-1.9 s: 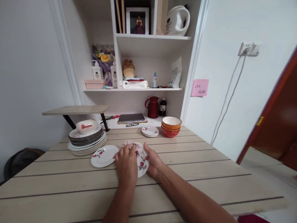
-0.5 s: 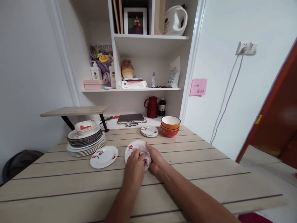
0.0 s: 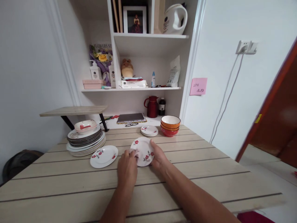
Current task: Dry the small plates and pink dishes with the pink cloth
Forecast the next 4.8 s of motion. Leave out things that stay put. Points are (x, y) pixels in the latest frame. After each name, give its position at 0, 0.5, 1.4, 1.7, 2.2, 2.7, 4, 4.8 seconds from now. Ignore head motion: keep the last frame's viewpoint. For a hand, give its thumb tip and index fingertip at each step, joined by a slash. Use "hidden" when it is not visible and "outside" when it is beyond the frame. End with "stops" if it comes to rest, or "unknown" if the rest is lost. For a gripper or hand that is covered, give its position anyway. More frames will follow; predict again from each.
pink cloth: (135, 154) (137, 152) (137, 153) (129, 153) (137, 157) (131, 155) (144, 157) (147, 157)
left hand: (134, 158)/(136, 154) (135, 156)/(137, 150) (134, 155)/(135, 151) (127, 155)/(126, 153) (135, 158)/(137, 154) (130, 157)/(130, 157) (142, 160)/(146, 154) (145, 161)/(148, 156)
right hand: (150, 141)/(144, 141) (144, 143)/(139, 146) (144, 143)/(139, 146) (145, 143)/(141, 145) (148, 141)/(143, 143) (149, 142)/(145, 142) (153, 137)/(144, 139) (150, 139)/(141, 144)

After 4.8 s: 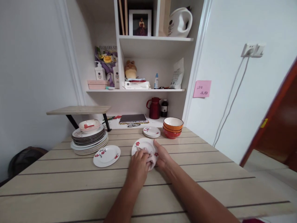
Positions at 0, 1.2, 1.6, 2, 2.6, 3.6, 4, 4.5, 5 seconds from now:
small white plate with red flowers: (144, 153) (143, 161) (141, 157) (146, 157) (143, 158) (145, 156) (148, 150) (147, 154) (141, 159)
pink cloth: (150, 158) (139, 153) (148, 153) (139, 151) (148, 154) (147, 156) (148, 154) (145, 154) (147, 154)
left hand: (148, 162)/(151, 157) (137, 156)/(137, 150) (150, 161)/(150, 153) (141, 156)/(140, 149) (151, 164)/(151, 153) (154, 173)/(153, 154) (150, 166)/(149, 149) (148, 161)/(146, 147) (149, 159)/(149, 146)
right hand: (153, 140)/(144, 144) (146, 144)/(140, 148) (149, 143)/(142, 148) (150, 141)/(143, 144) (150, 143)/(142, 148) (151, 142)/(144, 145) (156, 138)/(146, 139) (152, 141)/(145, 143) (148, 144)/(139, 147)

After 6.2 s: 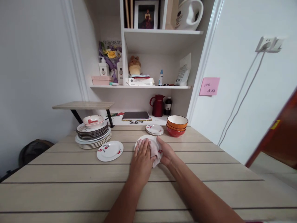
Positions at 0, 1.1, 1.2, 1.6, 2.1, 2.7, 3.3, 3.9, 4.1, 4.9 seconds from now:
small white plate with red flowers: (149, 150) (150, 148) (149, 153) (142, 160) (147, 155) (148, 149) (142, 161) (148, 155) (147, 158) (150, 149)
pink cloth: (151, 152) (151, 152) (146, 150) (148, 152) (143, 152) (155, 156) (148, 152) (139, 149) (143, 147) (150, 155)
left hand: (153, 156)/(151, 143) (148, 154)/(148, 141) (143, 151)/(142, 139) (150, 155)/(147, 141) (140, 151)/(139, 139) (155, 159)/(155, 146) (147, 153)/(146, 140) (137, 151)/(134, 138) (142, 151)/(138, 138) (146, 156)/(146, 144)
right hand: (155, 137)/(147, 140) (156, 136)/(148, 138) (153, 138)/(145, 140) (148, 142)/(140, 144) (151, 139)/(143, 143) (155, 137)/(147, 141) (147, 142)/(140, 145) (151, 139)/(145, 142) (149, 141)/(142, 144) (156, 137)/(148, 139)

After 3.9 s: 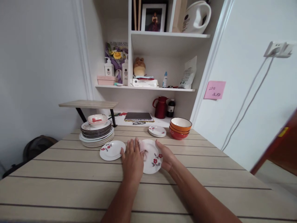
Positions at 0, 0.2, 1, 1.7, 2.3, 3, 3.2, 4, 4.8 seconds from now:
small white plate with red flowers: (150, 157) (149, 160) (153, 151) (144, 165) (154, 152) (160, 137) (161, 133) (157, 130) (157, 128)
pink cloth: (142, 150) (146, 148) (153, 156) (146, 151) (145, 151) (151, 160) (154, 161) (164, 171) (165, 172)
left hand: (140, 151)/(137, 139) (144, 152)/(141, 139) (148, 157)/(149, 145) (146, 152)/(142, 140) (145, 156)/(142, 142) (148, 164)/(150, 154) (150, 166)/(151, 155) (161, 172)/(161, 165) (160, 170)/(161, 165)
right hand: (154, 141)/(147, 143) (152, 142)/(145, 145) (159, 138)/(151, 140) (147, 145)/(140, 147) (159, 139)/(154, 140) (165, 134)/(162, 129) (164, 131)/(163, 126) (162, 136)/(164, 133) (162, 134)/(166, 132)

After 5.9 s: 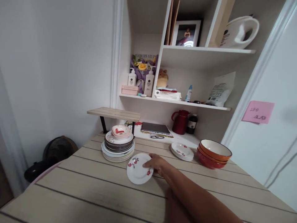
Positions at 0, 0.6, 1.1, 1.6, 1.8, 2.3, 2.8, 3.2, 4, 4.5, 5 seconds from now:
small white plate with red flowers: (140, 168) (181, 165) (181, 180) (185, 177) (186, 177) (183, 183) (185, 176) (181, 180) (184, 179) (181, 185) (191, 174)
pink cloth: hidden (188, 197) (175, 178) (180, 178) (184, 174) (181, 175) (176, 176) (163, 181) (173, 172) (163, 171) (169, 180)
left hand: (190, 192)/(189, 180) (177, 185)/(182, 184) (167, 170)/(164, 160) (177, 176)/(175, 170) (183, 181)/(181, 168) (173, 179)/(182, 169) (173, 182)/(177, 173) (171, 178)/(173, 163) (171, 180)/(175, 167) (171, 175)/(178, 164) (181, 185)/(194, 180)
right hand: (142, 169)/(143, 159) (183, 169)/(183, 159) (184, 182)/(177, 164) (187, 166)/(177, 165) (188, 163)/(177, 164) (186, 166)/(172, 166) (191, 164)/(175, 164) (187, 165)/(172, 162) (189, 165)/(175, 162) (184, 166)/(171, 164) (196, 161)/(181, 161)

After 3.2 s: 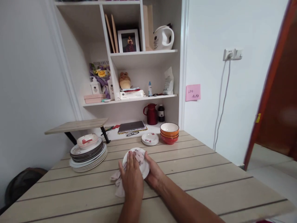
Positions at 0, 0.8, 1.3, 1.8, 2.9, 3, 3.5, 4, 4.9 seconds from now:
small white plate with red flowers: (136, 164) (139, 162) (138, 168) (145, 157) (148, 155) (143, 161) (147, 156) (143, 162) (141, 169)
pink cloth: (128, 172) (136, 161) (128, 163) (132, 169) (132, 172) (130, 171) (133, 175) (129, 174) (131, 168)
left hand: (134, 166)/(136, 154) (135, 167)/(138, 156) (135, 164)/(140, 153) (142, 169)/(151, 160) (148, 168)/(146, 156) (144, 166)/(141, 155) (155, 173)/(155, 159) (147, 167)/(143, 155) (143, 165)/(140, 154)
right hand: (145, 151)/(134, 153) (146, 150)/(138, 152) (144, 153)/(135, 155) (153, 146)/(142, 150) (155, 145)/(145, 147) (150, 149)/(140, 152) (154, 145)/(145, 148) (149, 149)/(139, 153) (146, 152)/(137, 156)

